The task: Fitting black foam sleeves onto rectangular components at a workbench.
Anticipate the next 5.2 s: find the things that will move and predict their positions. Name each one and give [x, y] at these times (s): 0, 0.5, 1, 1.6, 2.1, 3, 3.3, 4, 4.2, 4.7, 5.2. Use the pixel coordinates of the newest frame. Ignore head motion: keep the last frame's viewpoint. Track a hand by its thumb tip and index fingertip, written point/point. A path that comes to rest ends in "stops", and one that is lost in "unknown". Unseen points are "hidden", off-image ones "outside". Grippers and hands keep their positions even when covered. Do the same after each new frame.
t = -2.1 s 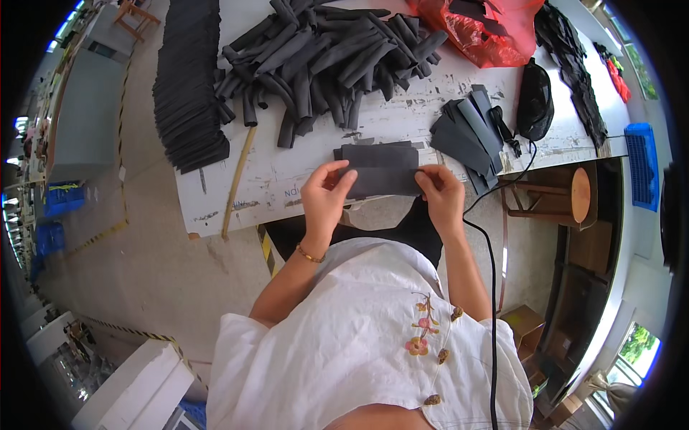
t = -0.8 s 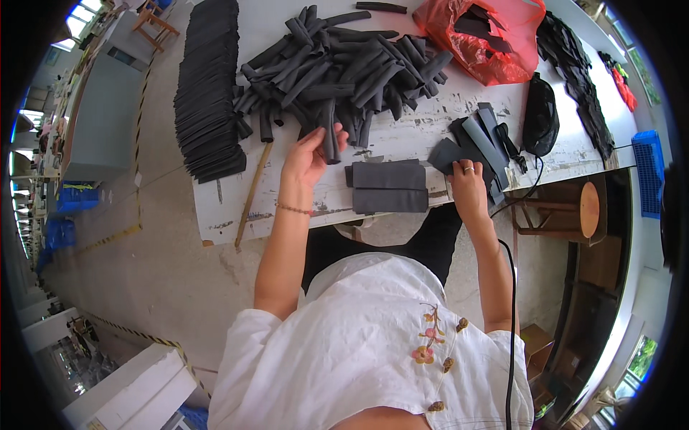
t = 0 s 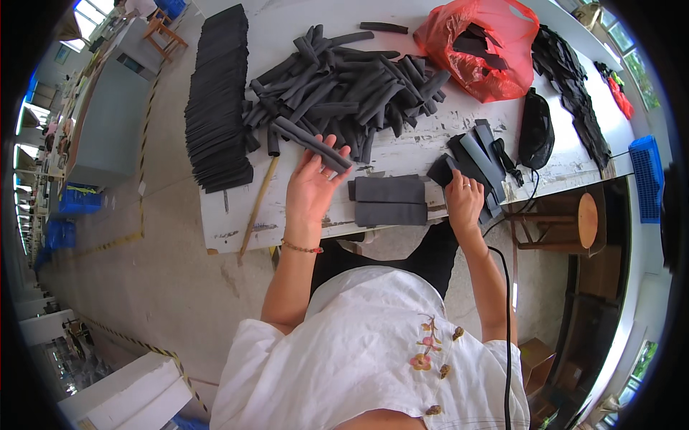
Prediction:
black foam sleeve: [311, 144] [331, 149] [337, 155] [340, 158] [341, 158] [307, 161] [324, 162] [330, 166] [326, 165] [339, 165] [344, 175]
dark gray rectangular insert: [449, 174] [472, 143] [395, 187] [389, 175] [386, 176] [347, 181] [350, 183] hidden hidden hidden hidden
left hand: [318, 152]/[324, 139] [327, 154]/[333, 148] [341, 158]/[339, 149] [348, 163]/[342, 150] [355, 169]/[342, 145] [340, 156]/[356, 150] [359, 161]/[375, 155] [338, 153]/[359, 145] [324, 149]/[343, 137] [308, 157]/[315, 150] [304, 162]/[309, 155]
right hand: [454, 182]/[456, 171] [476, 151]/[475, 146] [395, 203]/[400, 181] [404, 188]/[398, 170] [402, 187]/[397, 167] [387, 200]/[390, 182] [380, 199]/[382, 182] [381, 191]/[383, 184] [368, 186]/[376, 183] [378, 174]/[385, 170] [383, 176]/[389, 174]

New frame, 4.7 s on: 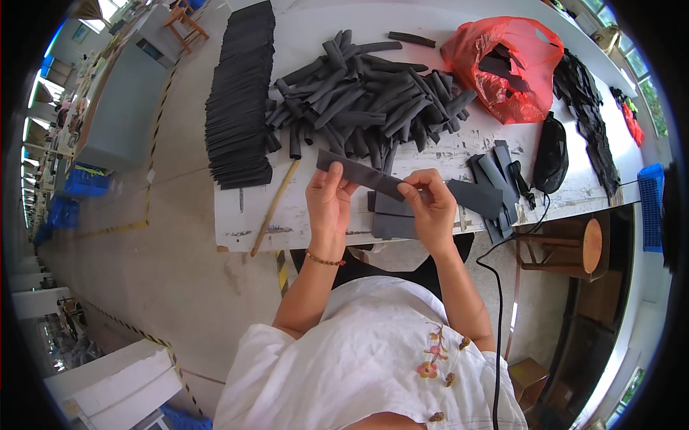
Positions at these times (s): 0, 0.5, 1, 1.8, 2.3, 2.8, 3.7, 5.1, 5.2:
black foam sleeve: [364, 176] [368, 187] [370, 192] [377, 194] [375, 186] [381, 188] [404, 223] [398, 231] [398, 231]
black foam sleeve: hidden hidden hidden hidden hidden hidden [335, 143] [321, 148] [321, 151]
dark gray rectangular insert: hidden hidden hidden hidden hidden hidden [485, 173] [484, 181] [474, 182]
left hand: [333, 165]/[340, 158] [330, 170]/[336, 164] [328, 168]/[336, 160] [337, 167]/[344, 159] [349, 174]/[356, 177] [375, 189]/[381, 196] [380, 218]/[375, 219] [330, 150]/[330, 149] [331, 154]/[332, 152]
right hand: [401, 188]/[408, 185] [406, 191]/[412, 189] [398, 193]/[398, 189] [408, 200]/[409, 199] [408, 213]/[419, 187] [416, 199]/[410, 197] [432, 224]/[431, 217] [477, 196]/[482, 191] [464, 200]/[471, 194]

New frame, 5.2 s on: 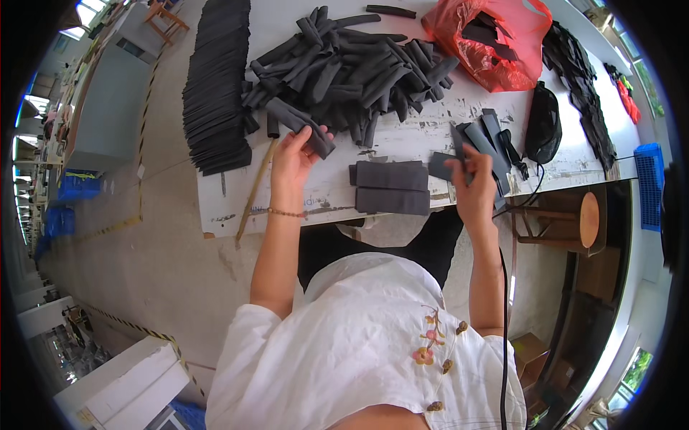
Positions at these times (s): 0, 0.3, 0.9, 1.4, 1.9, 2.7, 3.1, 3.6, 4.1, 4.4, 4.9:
black foam sleeve: [300, 126] [317, 142] [327, 143] [339, 143] [315, 143] [301, 144] [323, 153] [332, 155] stops
dark gray rectangular insert: [463, 150] [382, 177] [379, 172] [379, 157] [373, 170] [370, 170] [379, 172] hidden hidden hidden hidden
left hand: [311, 128]/[313, 126] [319, 137]/[324, 133] [338, 141]/[333, 134] [346, 143]/[347, 134] [359, 148]/[343, 126] [334, 134]/[348, 139] [358, 147]/[372, 154] [324, 136]/[344, 129] [330, 142]/[351, 136] [330, 141]/[352, 135] [327, 137]/[348, 130]
right hand: [453, 170]/[461, 163] [386, 198]/[402, 186] [389, 186]/[387, 169] [393, 169]/[388, 154] [371, 181]/[376, 153] [383, 192]/[388, 187] [375, 186]/[376, 183] [376, 190]/[381, 183] [375, 183]/[378, 177] [375, 177]/[376, 173] [372, 175]/[374, 170]

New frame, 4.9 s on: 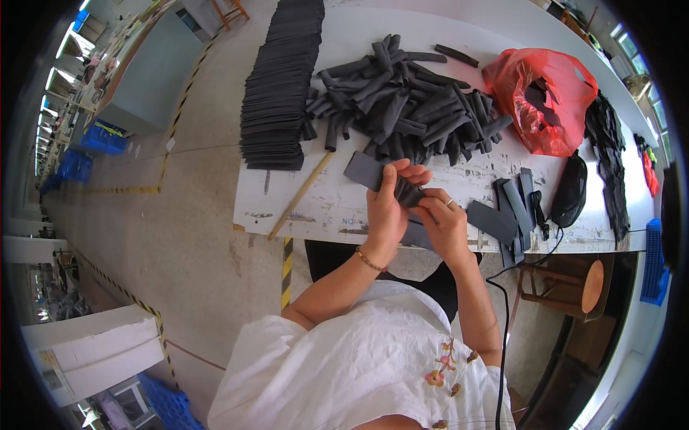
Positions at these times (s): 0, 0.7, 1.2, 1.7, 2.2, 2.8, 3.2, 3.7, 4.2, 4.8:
black foam sleeve: [382, 180] [440, 187] [440, 185] [439, 184] [431, 186] [457, 214] stops
black foam sleeve: hidden hidden [368, 162] [368, 162] [368, 162] [368, 162] [367, 170] [384, 170] [400, 170] [402, 176]
dark gray rectangular insert: [492, 221] [492, 221] [492, 221] [492, 221] [492, 221] [492, 221] [481, 218] [504, 206] [442, 209] [441, 208]
left hand: [388, 166]/[407, 163] [378, 157]/[405, 152] [392, 173]/[396, 181] [427, 208]/[429, 215] [432, 221]/[432, 224] [353, 152]/[349, 149] [357, 160]/[351, 161] [371, 169]/[371, 155] [385, 161]/[390, 160] [393, 167]/[394, 162]
right hand: [418, 210]/[421, 205] [432, 204]/[436, 200] [448, 206]/[451, 195] [445, 206]/[439, 205] [446, 206]/[441, 208] [461, 240]/[466, 236] [485, 229]/[493, 211] [499, 218]/[508, 209] [433, 227]/[446, 214] [432, 217]/[436, 197]

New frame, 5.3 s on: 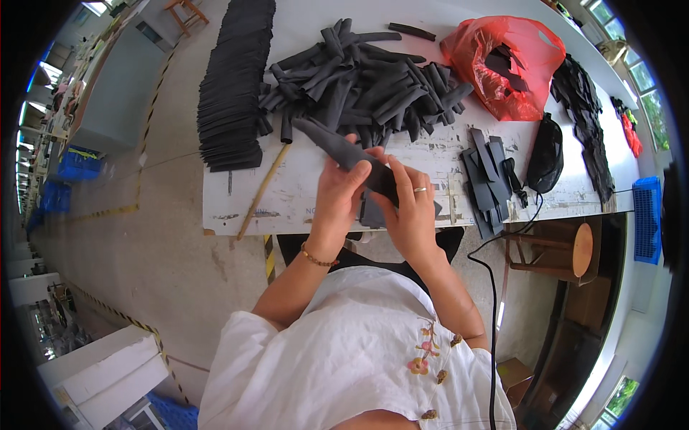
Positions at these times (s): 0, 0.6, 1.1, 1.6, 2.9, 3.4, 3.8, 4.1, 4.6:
black foam sleeve: [334, 145] [326, 159] [335, 170] [334, 171] [357, 184] [395, 193] [399, 191] [395, 195] [395, 181]
left hand: [364, 159]/[361, 147] [366, 163]/[377, 161] [342, 149]/[357, 144] [356, 159]/[372, 155] [321, 156]/[332, 152] [367, 173]/[365, 164] [364, 171]/[359, 153] [357, 174]/[360, 160] [347, 170]/[359, 169]
right hand: [378, 197]/[390, 163] [382, 211]/[390, 197] [395, 210]/[401, 204] [386, 202]/[392, 197] [393, 195]/[396, 193] [426, 190]/[427, 190] [429, 209]/[427, 197] [434, 211]/[427, 197] [426, 202]/[425, 199]

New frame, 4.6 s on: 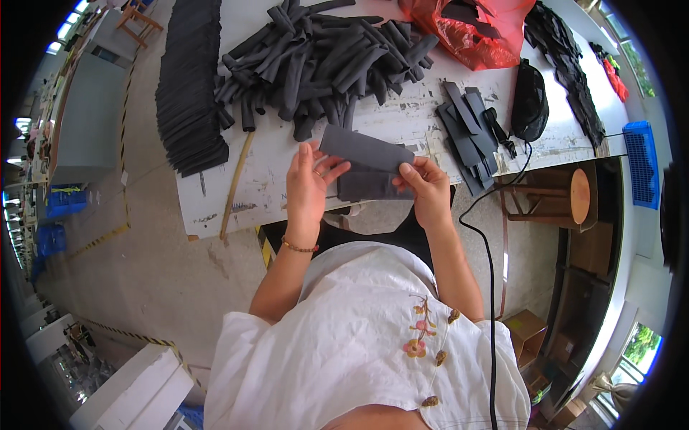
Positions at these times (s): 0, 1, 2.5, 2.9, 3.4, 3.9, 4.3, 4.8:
black foam sleeve: [366, 149] [361, 152] [374, 185] stops
black foam sleeve: hidden hidden hidden [292, 131] [288, 132] [308, 132] [299, 138] [291, 134]
dark gray rectangular insert: [462, 109] [462, 109] [459, 102] [466, 113] [375, 140] [319, 161] [397, 117] [355, 154]
left hand: [313, 146]/[327, 143] [386, 184]/[390, 186] [302, 105]/[303, 94] [304, 129]/[305, 131] [292, 127]/[295, 128] [310, 127]/[319, 124] [306, 133]/[313, 129] [303, 127]/[308, 124]
right hand: [404, 165]/[403, 163] [403, 163]/[396, 166] [453, 112]/[467, 111] [472, 118]/[479, 116] [377, 156]/[396, 134] [328, 183]/[347, 173] [398, 135]/[407, 121] [366, 169]/[372, 137]

